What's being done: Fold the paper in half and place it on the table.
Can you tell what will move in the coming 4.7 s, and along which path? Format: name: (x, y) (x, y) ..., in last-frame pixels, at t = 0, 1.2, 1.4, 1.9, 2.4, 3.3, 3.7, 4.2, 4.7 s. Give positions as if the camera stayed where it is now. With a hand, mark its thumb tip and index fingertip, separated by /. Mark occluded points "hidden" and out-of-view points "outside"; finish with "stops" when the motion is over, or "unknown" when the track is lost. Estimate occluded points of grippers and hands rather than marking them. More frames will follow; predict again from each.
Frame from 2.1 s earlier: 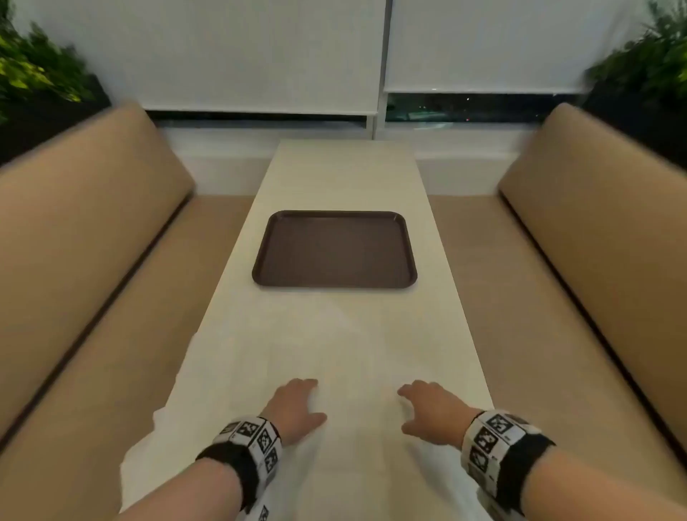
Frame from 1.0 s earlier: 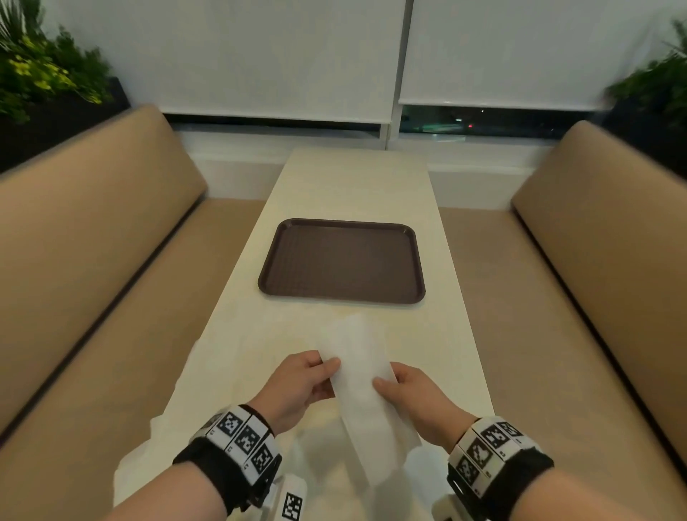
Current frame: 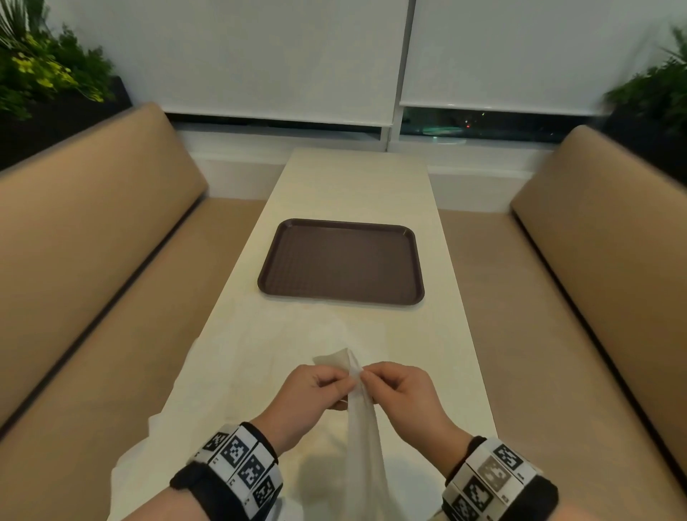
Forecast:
white paper napkin: (362, 424) (393, 340) (437, 320) (448, 334) stops
white paper napkin: hidden hidden hidden hidden hidden (314, 422) (314, 422) (312, 380) (324, 315)
left hand: (352, 382)/(362, 392) (364, 310)/(362, 303) (384, 318)/(378, 311) (351, 424)/(351, 421) (354, 427)/(355, 426) (291, 378)/(272, 360) (284, 378)/(282, 366) (299, 331)/(296, 335) (310, 268)/(308, 270)
right hand: (364, 375)/(352, 385) (407, 338)/(397, 336) (445, 332)/(439, 334) (459, 347)/(461, 346) (451, 352)/(456, 331) (347, 384)/(343, 365) (340, 390)/(337, 374) (346, 369)/(362, 330) (360, 317)/(391, 286)

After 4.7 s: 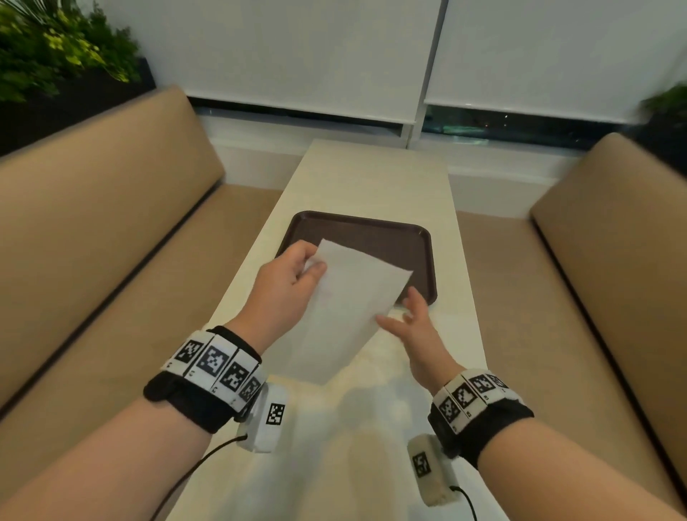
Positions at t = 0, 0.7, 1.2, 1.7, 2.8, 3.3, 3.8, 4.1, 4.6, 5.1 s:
white paper napkin: (338, 312) (385, 341) (387, 350) (398, 374) (391, 351) (450, 340) (466, 349) (467, 354) stops
left hand: (326, 262)/(325, 264) (372, 282)/(374, 281) (379, 294)/(367, 275) (408, 298)/(408, 305) (378, 271)/(360, 253) (435, 315)/(429, 305) (446, 338)/(447, 324) (445, 344)/(445, 331) (435, 347)/(440, 332) (435, 329)/(430, 320)
right hand: (372, 315)/(406, 287) (398, 310)/(393, 292) (419, 297)/(402, 294) (400, 313)/(395, 330) (419, 330)/(412, 339) (472, 331)/(465, 331) (493, 354)/(492, 349) (494, 356)/(484, 352) (483, 358)/(475, 354) (484, 359)/(478, 354)

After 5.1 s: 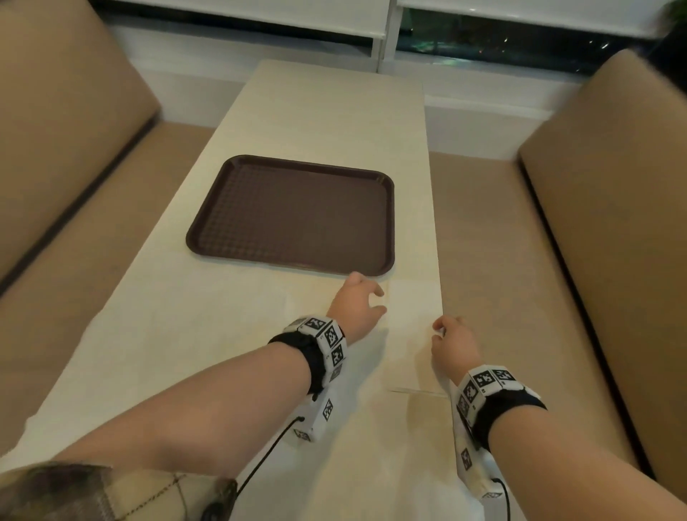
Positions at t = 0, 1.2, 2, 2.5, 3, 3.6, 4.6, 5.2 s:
white paper napkin: hidden (255, 415) (253, 388) (287, 329) (303, 313) (285, 362) (275, 340) (277, 325)
left hand: (383, 306)/(378, 295) (233, 360)/(233, 328) (232, 339)/(218, 331) (223, 236)/(211, 226) (261, 229)/(247, 186) (287, 274)/(290, 290) (307, 252)/(297, 265) (298, 240)/(286, 230)
right hand: (442, 336)/(436, 329) (275, 396)/(289, 369) (262, 353)/(273, 323) (345, 293)/(338, 283) (340, 291)/(332, 292) (373, 267)/(413, 230) (310, 284)/(321, 278) (322, 326)/(303, 326)

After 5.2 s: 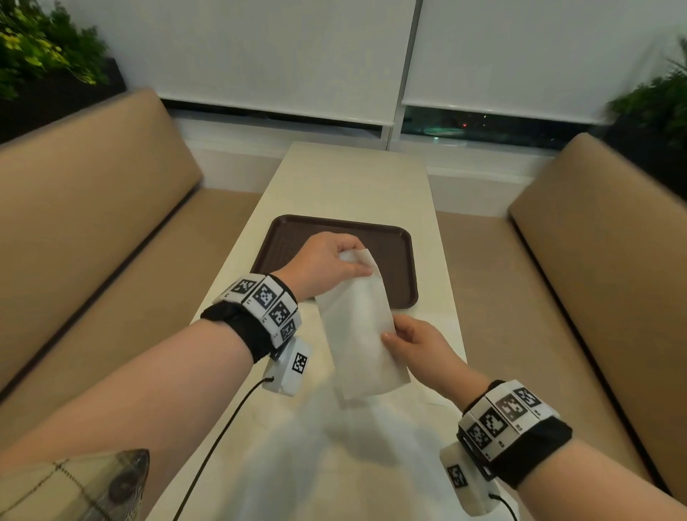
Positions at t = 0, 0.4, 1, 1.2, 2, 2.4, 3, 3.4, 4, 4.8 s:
white paper napkin: (360, 328) (357, 333) (396, 338) (411, 332) (446, 358) (441, 359) stops
left hand: (372, 270)/(366, 262) (366, 272)/(360, 268) (379, 308)/(364, 268) (388, 310)/(385, 291) (424, 349)/(425, 335) (421, 353)/(420, 338) (424, 355)/(422, 338) (360, 282)/(358, 274) (299, 378)/(296, 361) (303, 387)/(303, 371)
right hand: (384, 334)/(371, 333) (396, 378)/(401, 385) (418, 317)/(407, 325) (435, 321)/(427, 323) (464, 362)/(468, 365) (461, 361)/(462, 358) (459, 362)/(463, 357) (439, 345)/(439, 337) (330, 399)/(345, 374) (353, 362)/(365, 345)

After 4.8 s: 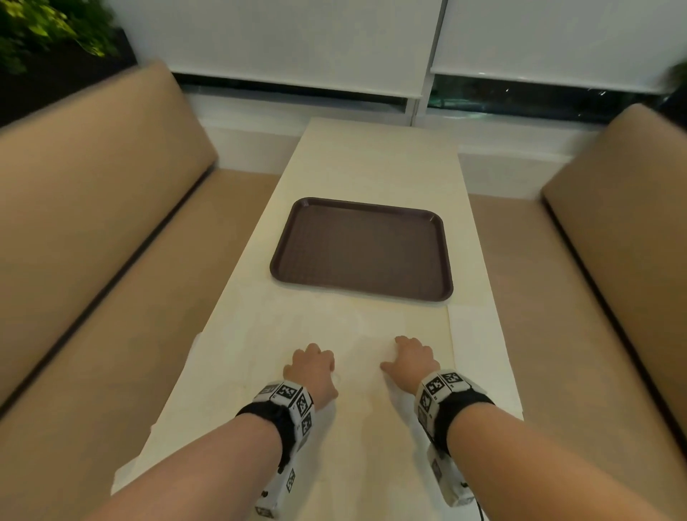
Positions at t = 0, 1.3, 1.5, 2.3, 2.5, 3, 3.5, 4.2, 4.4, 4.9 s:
white paper napkin: (360, 403) (386, 342) (405, 300) (441, 321) (447, 333) (451, 375) (424, 355) (467, 346) (498, 350) (505, 363)
left hand: (331, 385)/(330, 367) (343, 300)/(346, 298) (362, 275)/(357, 240) (437, 262)/(440, 253) (441, 262)/(424, 225) (445, 281)/(443, 289) (411, 257)/(415, 263) (454, 309)/(442, 261) (476, 320)/(474, 308) (477, 345)/(480, 335)
right hand: (385, 359)/(397, 340) (445, 296)/(449, 304) (491, 283)/(486, 279) (480, 278)/(463, 286) (478, 267)/(467, 290) (443, 296)/(446, 319) (475, 341)/(470, 328) (482, 334)/(484, 351) (512, 338)/(512, 353) (518, 356)/(515, 361)

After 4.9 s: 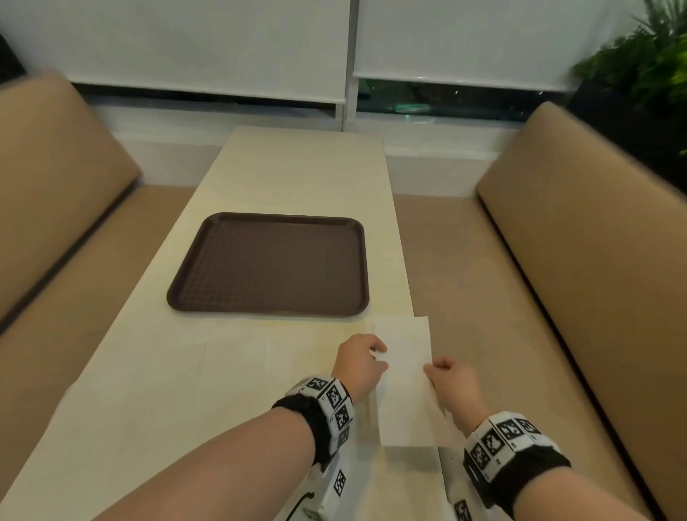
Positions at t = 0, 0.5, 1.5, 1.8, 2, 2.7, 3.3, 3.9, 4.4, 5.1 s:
white paper napkin: (406, 381) (396, 368) (387, 377) stops
white paper napkin: hidden hidden hidden hidden hidden (246, 452) (240, 419) (282, 375) (286, 359) (303, 357)
left hand: (384, 362)/(387, 350) (369, 353)/(373, 344) (359, 318)/(349, 308) (256, 308)/(253, 302) (207, 388)/(205, 382) (236, 422)/(230, 385) (223, 391)/(222, 377) (269, 332)/(280, 325) (243, 302)/(207, 241) (249, 348)/(234, 305)
right hand: (428, 368)/(426, 373) (415, 355)/(415, 358) (417, 346)/(423, 342) (378, 356)/(379, 348) (303, 430)/(311, 417) (271, 427)/(274, 434) (279, 398)/(284, 405) (375, 336)/(426, 303) (368, 377)/(370, 342) (385, 355)/(387, 337)

